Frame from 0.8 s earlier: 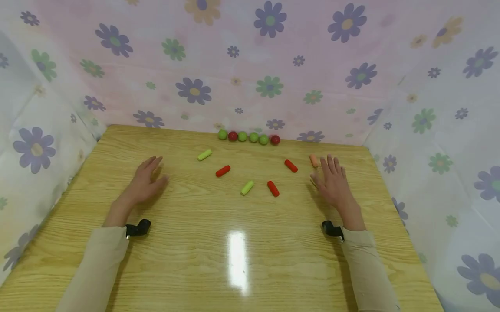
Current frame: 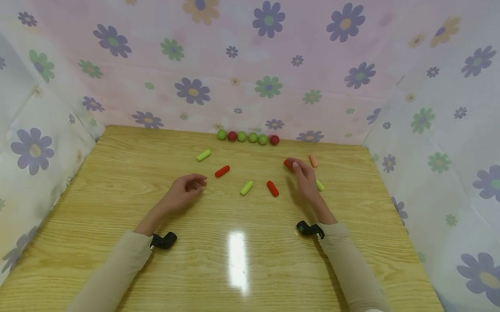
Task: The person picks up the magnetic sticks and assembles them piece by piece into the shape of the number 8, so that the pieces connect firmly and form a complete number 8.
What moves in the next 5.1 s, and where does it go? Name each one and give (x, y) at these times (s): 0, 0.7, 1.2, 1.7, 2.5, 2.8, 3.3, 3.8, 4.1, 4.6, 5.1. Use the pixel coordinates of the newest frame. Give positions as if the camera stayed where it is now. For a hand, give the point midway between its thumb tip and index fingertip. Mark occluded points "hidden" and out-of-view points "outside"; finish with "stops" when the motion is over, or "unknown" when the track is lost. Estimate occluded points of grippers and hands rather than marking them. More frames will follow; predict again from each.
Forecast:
yellow-green magnetic stick: (247, 188) (247, 188) (247, 187) (245, 187) (242, 180) (240, 175) (239, 168) (244, 161) (254, 161) (254, 161) (246, 160)
red magnetic ball: (274, 140) (274, 140) (274, 140) (274, 140) (275, 142) (277, 142) (282, 143) (272, 149) (270, 150) (266, 153) (261, 154)
red magnetic stick: (222, 172) (222, 172) (222, 172) (222, 172) (222, 172) (222, 172) (222, 172) (222, 172) (222, 172) (222, 172) (211, 171)
left hand: (209, 184) (247, 190) (250, 190) (247, 189) (242, 179) (239, 173) (238, 168) (244, 161) (253, 161) (253, 161) (247, 159)
right hand: (296, 160) (286, 149) (283, 137) (281, 136) (280, 141) (282, 141) (286, 142) (278, 148) (275, 149) (271, 151) (266, 153)

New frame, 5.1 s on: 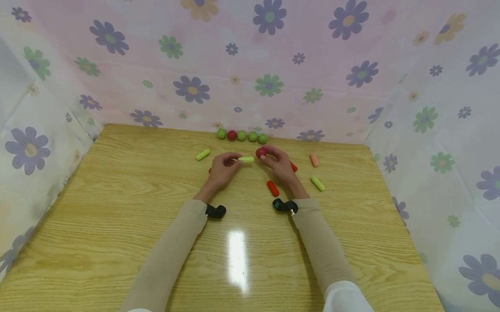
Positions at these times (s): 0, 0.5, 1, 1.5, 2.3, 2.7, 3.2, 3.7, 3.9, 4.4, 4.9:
left hand: (247, 159) (242, 156) (242, 155) (243, 157) (244, 157) (244, 157) (244, 157) (240, 155) (236, 156) (223, 144) (218, 136)

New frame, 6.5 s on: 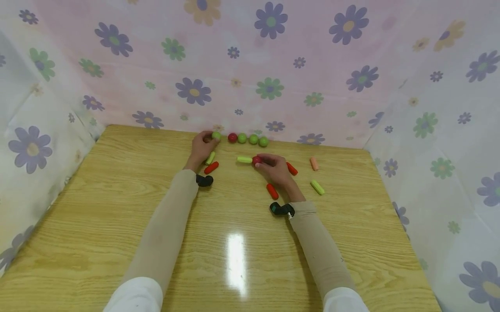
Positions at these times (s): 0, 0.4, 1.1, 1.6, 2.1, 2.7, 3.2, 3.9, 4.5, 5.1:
green magnetic ball: (216, 136) (213, 136) (209, 140) (220, 143) (239, 174) (228, 162) stops
left hand: (220, 136) (217, 136) (213, 141) (223, 145) (241, 173) (232, 162) stops

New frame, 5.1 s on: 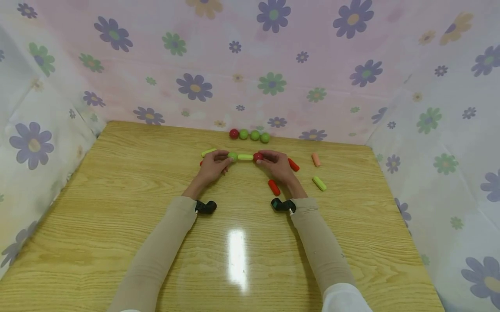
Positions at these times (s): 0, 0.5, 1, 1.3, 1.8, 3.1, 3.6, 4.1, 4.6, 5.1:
red magnetic stick: (202, 163) (202, 163) (202, 163) (209, 160) (207, 161) (226, 168) (232, 166) stops
left hand: (236, 156) (231, 154) (214, 156) (210, 158) (209, 162) (228, 164) (233, 164) stops

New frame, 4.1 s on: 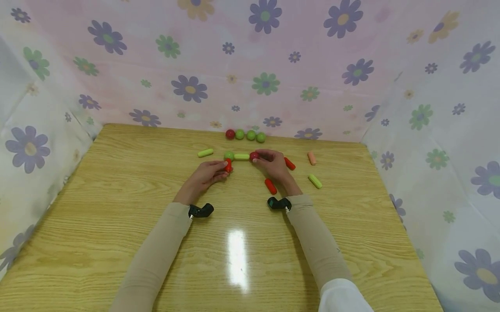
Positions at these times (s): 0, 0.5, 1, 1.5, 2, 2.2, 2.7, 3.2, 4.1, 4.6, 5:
left hand: (230, 164) (231, 163) (231, 163) (229, 166) (225, 172) (224, 176) (221, 170) (224, 155) (226, 142) (226, 139) (228, 136)
right hand: (258, 156) (259, 155) (259, 155) (260, 155) (260, 155) (263, 153) (262, 150) (241, 165) (235, 165) stops

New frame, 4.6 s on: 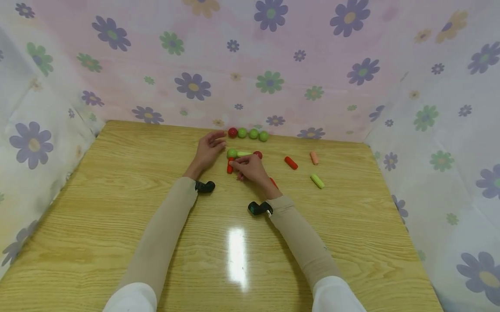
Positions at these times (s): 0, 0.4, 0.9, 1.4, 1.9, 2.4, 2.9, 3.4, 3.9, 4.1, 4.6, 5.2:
red magnetic ball: (233, 133) (233, 133) (233, 132) (231, 132) (227, 137) (225, 145) (225, 152) (226, 158) (226, 161) (226, 162) (227, 169) (229, 170)
left hand: (229, 138) (230, 134) (233, 130) (236, 131) (232, 135) (229, 144) (229, 151) (230, 158) (230, 161) (231, 163) (233, 169) (234, 170)

